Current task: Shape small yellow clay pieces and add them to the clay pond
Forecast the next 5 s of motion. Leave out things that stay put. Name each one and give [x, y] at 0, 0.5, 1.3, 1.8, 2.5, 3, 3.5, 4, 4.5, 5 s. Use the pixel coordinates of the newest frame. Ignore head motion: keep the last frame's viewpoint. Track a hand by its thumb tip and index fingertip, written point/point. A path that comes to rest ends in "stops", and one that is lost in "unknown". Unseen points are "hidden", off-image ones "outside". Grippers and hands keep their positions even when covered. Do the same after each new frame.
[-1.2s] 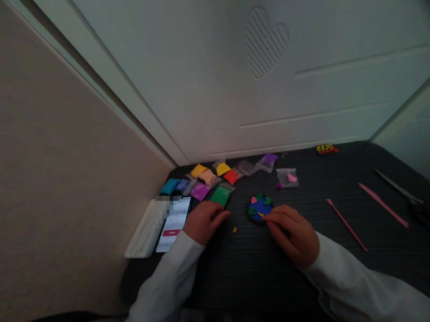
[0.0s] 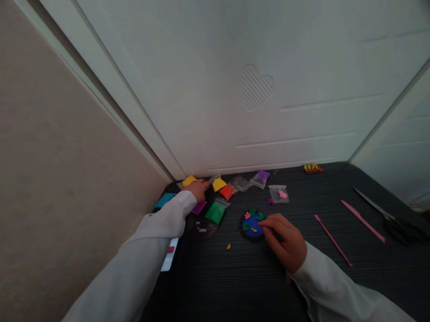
zip bag of peach clay: [200, 182] [207, 175] [220, 158] [232, 162] [237, 170] [232, 174] [231, 175] [227, 168] [230, 171] [227, 166]
left hand: [210, 191]/[209, 185] [207, 172]/[209, 168] [242, 192]/[236, 168] [248, 188]/[247, 170] [246, 191]/[250, 177] [248, 191]/[252, 178] [244, 193]/[248, 178] [248, 189]/[248, 175] [247, 186]/[251, 183] [243, 189]/[247, 177]
right hand: [267, 231]/[258, 226] [260, 214]/[257, 195] [248, 177]/[247, 173] [257, 184]/[254, 179] [257, 192]/[248, 191] [256, 193]/[247, 191] [256, 197]/[243, 194] [257, 183]/[251, 176] [252, 197]/[251, 194] [253, 196]/[248, 187]

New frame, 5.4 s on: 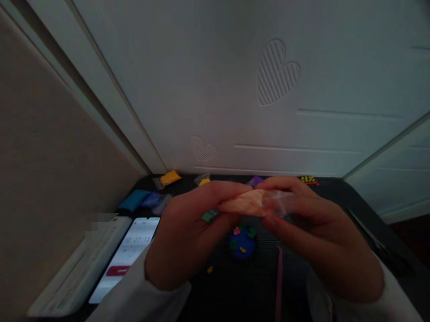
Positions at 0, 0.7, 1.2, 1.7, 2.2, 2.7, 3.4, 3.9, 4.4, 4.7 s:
zip bag of peach clay: [253, 203] [246, 205] [253, 223] [255, 222] [248, 223] [248, 204] [248, 203] [235, 192] [222, 181] [224, 181]
tiny peach clay piece: hidden hidden hidden hidden hidden hidden hidden [295, 186] [279, 186] [282, 192]
left hand: [241, 213]/[252, 196] [240, 215]/[248, 200] [248, 226]/[254, 217] [247, 226]/[256, 217] [241, 232]/[248, 219] [244, 206]/[244, 191] [244, 207]/[242, 188] [230, 196]/[230, 178] [218, 184]/[214, 169] [221, 186]/[217, 170]
right hand: [266, 225]/[255, 216] [274, 238]/[253, 215] [268, 253]/[274, 255] [265, 250]/[255, 234] [276, 228]/[260, 233] [263, 218]/[254, 217] [269, 219]/[260, 216] [295, 192]/[292, 189] [282, 192]/[283, 187] [282, 200]/[290, 198]

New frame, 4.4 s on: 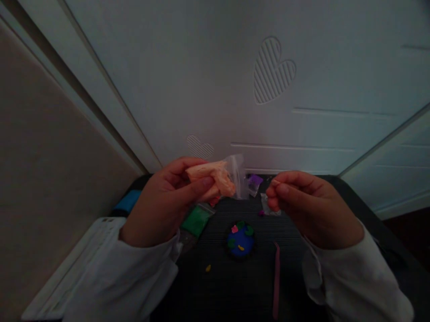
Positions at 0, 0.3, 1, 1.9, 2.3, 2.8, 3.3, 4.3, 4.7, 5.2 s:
zip bag of peach clay: [218, 179] [220, 179] [222, 180] [237, 192] [241, 197] [243, 203] [246, 199] [178, 188] stops
tiny peach clay piece: [274, 182] [277, 188] [276, 193] hidden hidden hidden hidden [260, 184] [245, 198] [237, 193]
left hand: [214, 182]/[210, 167] [217, 184]/[213, 168] [220, 184]/[217, 170] [235, 190]/[243, 182] [230, 196]/[240, 192] [241, 205]/[247, 202] [234, 203]/[245, 200] [189, 169]/[184, 162] [244, 203]/[247, 198] [234, 197]/[234, 193]
right hand: [277, 189]/[278, 184] [277, 196]/[285, 194] [277, 191]/[278, 184] [256, 193]/[252, 191] [258, 199]/[255, 196] [251, 206]/[246, 200] [261, 199]/[259, 195] [276, 167]/[257, 165] [263, 176]/[243, 175] [278, 168]/[259, 167]

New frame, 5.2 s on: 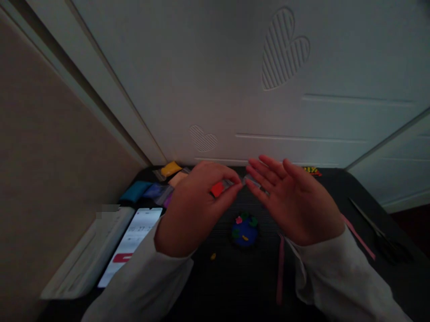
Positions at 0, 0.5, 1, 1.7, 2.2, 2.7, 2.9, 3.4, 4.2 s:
tiny peach clay piece: [242, 184] [241, 177] [244, 184] [243, 184] [247, 186] [250, 190] [256, 187] [249, 192] [252, 187]
left hand: [239, 188]/[239, 184] [238, 188]/[245, 171] [241, 192]/[247, 175] [244, 191]/[248, 171] [248, 191]/[254, 164] [246, 204]/[247, 156] [245, 204]/[246, 156] [254, 207]/[254, 159] [250, 199]/[250, 164]
right hand: [286, 159]/[266, 157] [296, 155]/[281, 154] [293, 157]/[283, 155] [283, 167]/[278, 160] [254, 191]/[258, 165] [254, 192]/[264, 160] [258, 189]/[267, 156] [253, 194]/[258, 162] [260, 194]/[254, 186]

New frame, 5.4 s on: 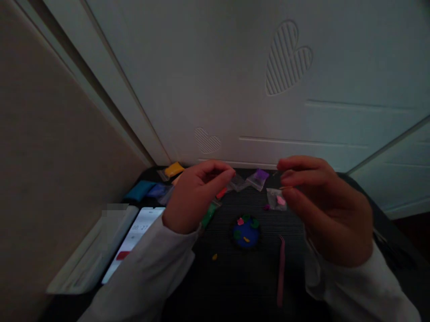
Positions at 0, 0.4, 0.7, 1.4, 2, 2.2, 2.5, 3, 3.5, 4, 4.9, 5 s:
tiny peach clay piece: [233, 172] [220, 166] [218, 165] [246, 185] [260, 190] [262, 195] [263, 197] [263, 196] [267, 191] [265, 194] [259, 192] [259, 193]
left hand: [236, 173]/[236, 175] [217, 165]/[219, 165] [218, 165]/[220, 166] [246, 186]/[252, 187] [252, 206]/[268, 192] [255, 213]/[270, 194] [259, 219]/[272, 193] [261, 212]/[278, 192] [252, 198]/[279, 194] [255, 200]/[280, 197] [254, 193]/[261, 190] [252, 191]/[259, 188]
right hand: [284, 193]/[282, 184] [224, 220]/[222, 217] [220, 226]/[221, 219] [267, 195]/[261, 181] [264, 199]/[262, 177] [264, 201]/[264, 173] [264, 201]/[268, 170] [264, 200]/[270, 169] [267, 196]/[272, 165] [266, 198]/[270, 167] [265, 196]/[265, 170] [265, 199]/[264, 173]

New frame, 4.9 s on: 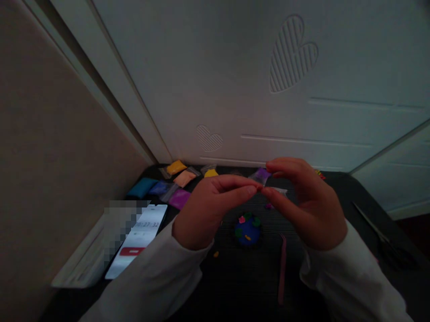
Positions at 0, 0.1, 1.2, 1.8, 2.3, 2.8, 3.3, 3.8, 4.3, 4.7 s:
tiny peach clay piece: [261, 189] [262, 190] [256, 187] [257, 184] [259, 187] [264, 190] [266, 193] [267, 194] [268, 195] [269, 197]
left hand: [257, 190]/[263, 187] [255, 188]/[261, 186] [256, 188]/[261, 186] [253, 186]/[259, 184] [258, 190]/[261, 185] [261, 194]/[267, 190] [265, 199]/[270, 195] stops
right hand: [268, 194]/[268, 167] [268, 197]/[268, 170] [263, 196]/[259, 183] [265, 193]/[261, 182] [269, 194]/[263, 185] [272, 200]/[269, 189] [271, 202]/[271, 190] [273, 204]/[271, 192] [275, 204]/[273, 193] [276, 207]/[275, 194]

